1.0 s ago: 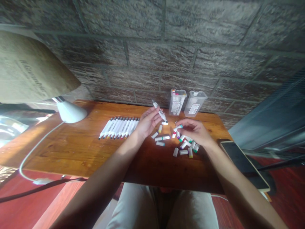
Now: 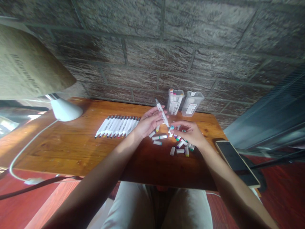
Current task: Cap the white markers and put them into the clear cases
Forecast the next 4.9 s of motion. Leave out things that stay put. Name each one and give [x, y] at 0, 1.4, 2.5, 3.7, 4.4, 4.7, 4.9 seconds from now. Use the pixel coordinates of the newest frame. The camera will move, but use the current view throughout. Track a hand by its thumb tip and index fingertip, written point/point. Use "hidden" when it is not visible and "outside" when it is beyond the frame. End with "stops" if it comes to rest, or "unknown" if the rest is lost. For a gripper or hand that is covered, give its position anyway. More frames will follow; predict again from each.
white marker: [163, 113] [157, 109] [167, 115] [171, 118] [166, 113] stops
white cap with teal end: [172, 128] [169, 138] stops
white cap with purple end: hidden hidden [186, 114] [189, 112] [170, 130] stops
left hand: [162, 113]/[163, 107] [162, 113]/[161, 112] [168, 122]/[168, 113] [170, 125]/[172, 117] [166, 119]/[166, 110] stops
right hand: [172, 132]/[170, 126] [166, 142]/[161, 137] [180, 119]/[179, 116] [181, 118]/[183, 115] [168, 131]/[166, 129] stops

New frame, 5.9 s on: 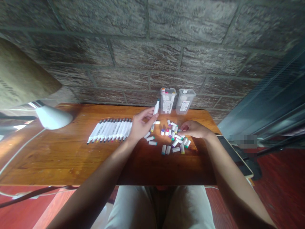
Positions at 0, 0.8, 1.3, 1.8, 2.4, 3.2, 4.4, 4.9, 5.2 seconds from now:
white marker: [156, 109] [161, 117] [159, 114] [158, 113] [157, 112] [156, 112] [157, 113] [159, 116] [157, 111]
white cap with teal end: [164, 149] [164, 149] [164, 149] [164, 149] [164, 150] [165, 141] [157, 149] stops
white cap with teal end: [181, 131] [176, 116] [170, 124] [164, 135] [162, 134] [162, 134] [164, 136] [174, 116] [176, 114]
left hand: [158, 117]/[156, 109] [161, 122]/[163, 115] [159, 119]/[160, 112] [159, 118]/[158, 111] [158, 118]/[158, 110] [157, 117]/[157, 110] [158, 119]/[158, 111] [159, 120]/[161, 114] [159, 116]/[158, 110]
right hand: [178, 135]/[181, 133] [173, 121]/[175, 117] [168, 128]/[168, 124] [165, 137]/[161, 134] [166, 156]/[160, 152] [166, 145]/[164, 143] [164, 139]/[162, 136] [172, 121]/[172, 115] [178, 114]/[177, 112]

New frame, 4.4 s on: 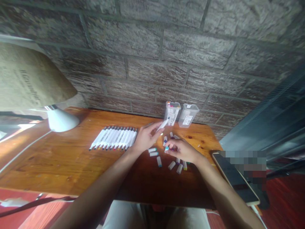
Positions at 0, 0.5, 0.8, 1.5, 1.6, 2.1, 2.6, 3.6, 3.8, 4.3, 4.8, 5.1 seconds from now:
white marker: [163, 125] [164, 128] [163, 124] [159, 123] [157, 121] [156, 121] [156, 121] [158, 122] [151, 118] [150, 116] [153, 119] [151, 119]
white cap with teal end: [167, 149] [179, 130] [181, 128] [177, 131] [175, 132] [175, 129] [174, 129] [172, 131] [173, 130] [176, 129] [172, 130] [172, 129]
left hand: [162, 131]/[164, 123] [164, 132]/[166, 126] [164, 129]/[164, 122] [160, 124]/[161, 121] [158, 123]/[158, 119] [160, 123]/[157, 120] [161, 125]/[156, 122] [163, 127]/[158, 123] [157, 121]/[151, 118] [153, 119]/[149, 114] [158, 123]/[154, 119] [158, 123]/[152, 119]
right hand: [167, 152]/[165, 148] [177, 135]/[177, 128] [183, 128]/[182, 126] [179, 131]/[179, 130] [178, 131]/[178, 131] [178, 130]/[177, 129] [177, 131]/[176, 130] [175, 133]/[172, 128] [177, 131]/[174, 127] [179, 133]/[177, 126] [176, 133]/[173, 128] [176, 132]/[173, 127]

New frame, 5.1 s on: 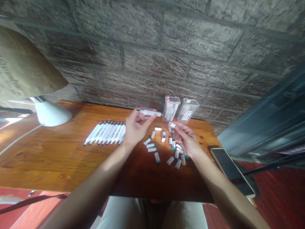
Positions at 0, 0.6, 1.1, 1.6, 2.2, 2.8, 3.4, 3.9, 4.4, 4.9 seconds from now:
white marker: [149, 113] [154, 115] [154, 117] [147, 112] [154, 117] [155, 112] [167, 127] stops
white cap with teal end: [172, 125] [171, 124] [172, 124] [174, 122] [172, 124] [176, 122] [185, 121] [183, 122] [185, 121] [188, 120]
left hand: [157, 118]/[151, 113] [160, 120]/[154, 116] [159, 122]/[152, 120] [155, 115]/[145, 114] [162, 123]/[152, 122] [157, 120]/[156, 112] [166, 131]/[171, 124] [167, 132]/[172, 125] [166, 129]/[168, 132] [168, 129]/[172, 130]
right hand: [176, 128]/[173, 123] [174, 128]/[172, 122] [174, 128]/[173, 122] [177, 127]/[176, 120] [175, 128]/[173, 121] [179, 126]/[178, 120] [188, 121]/[185, 119] [186, 122]/[183, 120] unknown

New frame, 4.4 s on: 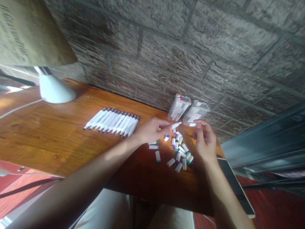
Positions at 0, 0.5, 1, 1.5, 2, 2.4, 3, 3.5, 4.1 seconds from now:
white marker: [174, 126] [176, 127] [176, 131] [171, 124] [168, 119] [162, 108] [161, 106] [164, 109] [167, 111]
white cap with teal end: [195, 124] [198, 123] [190, 126] [200, 124] [195, 123] [192, 124] [179, 125] [178, 125] [173, 126]
left hand: [173, 127]/[173, 132] [177, 128]/[179, 130] [178, 131]/[179, 137] [174, 123]/[174, 128] [170, 115]/[175, 117] [160, 107]/[168, 105] [162, 106]/[160, 104] [165, 109]/[164, 106] [169, 114]/[170, 110]

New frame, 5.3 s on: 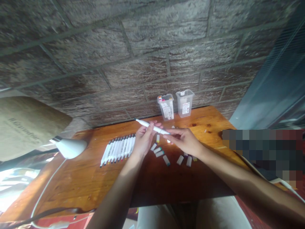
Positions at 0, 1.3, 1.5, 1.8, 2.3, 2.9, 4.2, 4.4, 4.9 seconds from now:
white marker: [152, 127] [152, 128] [155, 126] [161, 128] [161, 127] [164, 130] [166, 133] [165, 132] [164, 125]
white cap with teal end: [166, 160] [168, 146] [182, 114] [179, 115] [183, 112] [178, 119] [173, 129] [173, 128] [176, 126]
white cap with teal end: [165, 133] [153, 142] hidden hidden hidden hidden hidden hidden [152, 125]
left hand: [154, 124]/[155, 123] [156, 124]/[155, 123] [160, 127]/[159, 126] [164, 133]/[164, 130] [164, 132]/[163, 129] [166, 135]/[166, 130] [167, 138]/[169, 133] [166, 136]/[167, 132] [163, 132]/[157, 118]
right hand: [166, 136]/[162, 132] [171, 149]/[170, 147] [182, 116]/[178, 113] [180, 121]/[178, 117] [182, 119]/[180, 110] [179, 123]/[178, 117] [175, 134]/[168, 129] [174, 133]/[169, 128] [173, 131]/[170, 126]

